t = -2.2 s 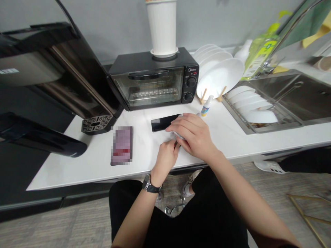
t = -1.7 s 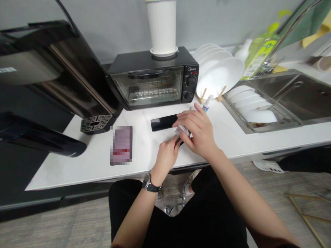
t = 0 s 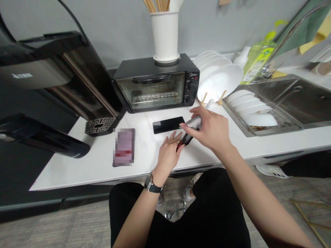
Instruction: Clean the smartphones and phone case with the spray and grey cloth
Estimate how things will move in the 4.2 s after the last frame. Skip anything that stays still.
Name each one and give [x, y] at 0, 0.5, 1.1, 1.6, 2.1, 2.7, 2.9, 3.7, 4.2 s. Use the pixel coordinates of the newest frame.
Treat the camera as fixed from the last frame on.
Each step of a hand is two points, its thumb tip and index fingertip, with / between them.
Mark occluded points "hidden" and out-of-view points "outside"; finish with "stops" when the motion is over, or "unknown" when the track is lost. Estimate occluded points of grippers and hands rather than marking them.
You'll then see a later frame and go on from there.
grey cleaning cloth: [194, 123] [196, 125] [193, 133] [197, 124] [196, 121] [199, 121] [184, 137] [186, 135] [184, 141]
right hand: [181, 123]/[188, 114] [183, 123]/[191, 116] [185, 131]/[184, 128] [187, 124]/[187, 118] [182, 122]/[190, 108] [186, 121]/[190, 115] [180, 131]/[174, 134] [181, 127]/[174, 118] [182, 136]/[177, 139]

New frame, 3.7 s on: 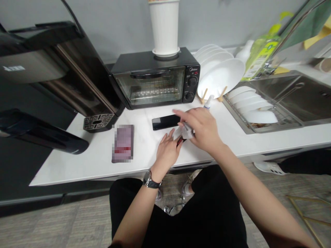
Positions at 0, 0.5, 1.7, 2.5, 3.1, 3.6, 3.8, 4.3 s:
grey cleaning cloth: [185, 132] [183, 137] [190, 129] [178, 143] [177, 143] [173, 138] [183, 136] [171, 140]
left hand: [181, 141]/[182, 135] [177, 143]/[181, 135] [176, 141]/[182, 131] [174, 148]/[180, 146] [176, 145]/[180, 142] [174, 145]/[180, 141] [176, 143]/[181, 139] [175, 146]/[179, 146]
right hand: [179, 124]/[173, 115] [181, 132]/[176, 135] [190, 121]/[184, 123] [172, 146]/[171, 130] [173, 151]/[172, 135] [164, 159]/[162, 139] [177, 147]/[177, 132] [163, 160]/[161, 140]

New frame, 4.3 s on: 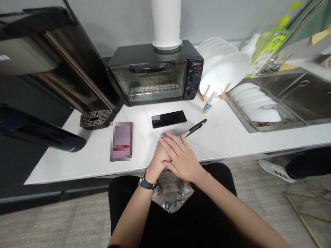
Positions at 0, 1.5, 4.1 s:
grey cleaning cloth: [172, 138] [184, 139] [173, 143]
left hand: [176, 145]/[180, 145] [177, 144]/[184, 139] [177, 147]/[180, 144]
right hand: [163, 159]/[161, 138] [179, 147]/[178, 134] [162, 168]/[153, 151]

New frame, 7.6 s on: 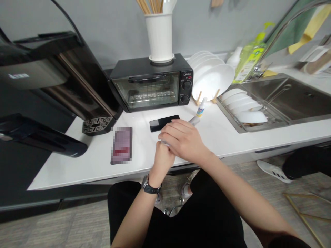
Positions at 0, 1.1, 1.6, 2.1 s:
grey cleaning cloth: [185, 127] [188, 120] [188, 121] [191, 123]

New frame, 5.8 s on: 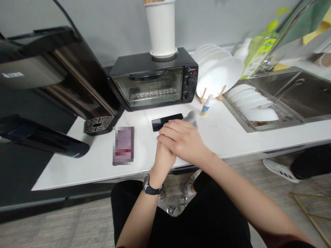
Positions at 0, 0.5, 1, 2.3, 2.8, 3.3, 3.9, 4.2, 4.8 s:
grey cleaning cloth: [190, 120] [197, 121] [200, 120] [197, 123] [210, 145] [200, 143] [173, 151] [202, 146] [169, 146]
left hand: [173, 142]/[179, 143] [173, 142]/[178, 144] [175, 142]/[181, 144] [177, 145]/[181, 146] [182, 150]/[182, 140] [176, 160]/[169, 133] [169, 159]/[158, 129] [173, 161]/[164, 131] [164, 156]/[156, 129]
right hand: [163, 136]/[161, 139] [166, 132]/[165, 136] [170, 130]/[168, 135] [174, 143]/[167, 148] [214, 146]/[203, 136] [200, 151]/[194, 139] [173, 165]/[160, 151] [204, 159]/[193, 146] [164, 152]/[157, 136]

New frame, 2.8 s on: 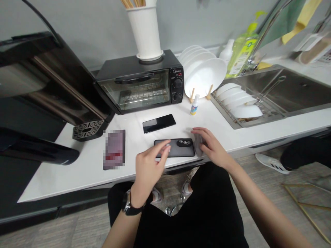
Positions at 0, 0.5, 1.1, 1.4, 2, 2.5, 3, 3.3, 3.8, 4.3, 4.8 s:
grey cleaning cloth: [199, 143] [190, 142] [163, 151] [192, 145] [159, 147] [173, 154] [171, 144] [158, 152] [178, 153] [158, 147] [182, 141]
left hand: [171, 150]/[170, 140] [167, 160]/[159, 134] [161, 160]/[147, 131] [164, 162]/[154, 132] [155, 157]/[145, 131] [163, 161]/[151, 131] [161, 158]/[152, 132] [155, 157]/[152, 132] [165, 161]/[155, 134] [157, 157]/[154, 133] [163, 160]/[156, 133]
right hand: [202, 144]/[192, 135] [189, 150]/[183, 138] [164, 165]/[150, 153] [194, 157]/[182, 145] [154, 154]/[147, 138] [178, 166]/[169, 154] [161, 155]/[166, 140] [150, 169]/[147, 158] [181, 166]/[178, 151] [149, 162]/[155, 144] [172, 154]/[178, 138]

